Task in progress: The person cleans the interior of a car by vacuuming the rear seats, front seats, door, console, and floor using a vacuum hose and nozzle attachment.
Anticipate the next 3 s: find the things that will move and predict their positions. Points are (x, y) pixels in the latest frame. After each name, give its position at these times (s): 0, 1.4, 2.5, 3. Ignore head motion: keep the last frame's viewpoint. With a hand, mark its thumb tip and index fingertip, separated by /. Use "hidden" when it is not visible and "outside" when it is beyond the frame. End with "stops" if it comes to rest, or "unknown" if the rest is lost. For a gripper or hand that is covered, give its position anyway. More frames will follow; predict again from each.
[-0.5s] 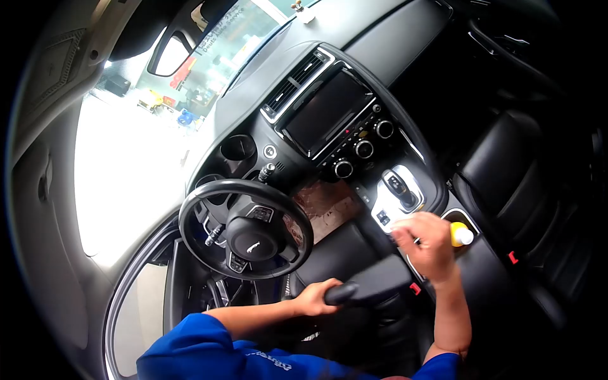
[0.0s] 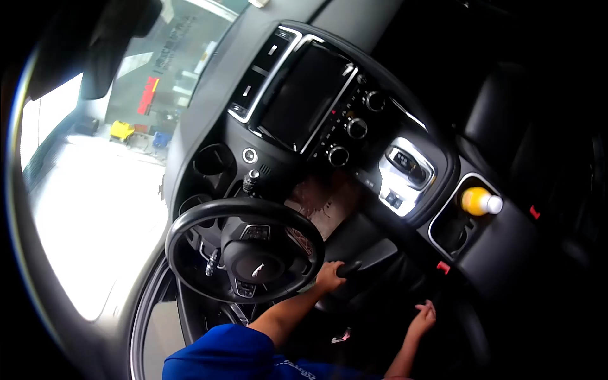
black vacuum nozzle: (369, 258) (305, 317) outside outside
green corrugated vacuum hose: hidden (276, 315) outside outside
left hand: (345, 279)/(343, 262) (306, 322)/(308, 310) outside outside
right hand: (426, 299)/(421, 299) (391, 323)/(405, 316) outside outside

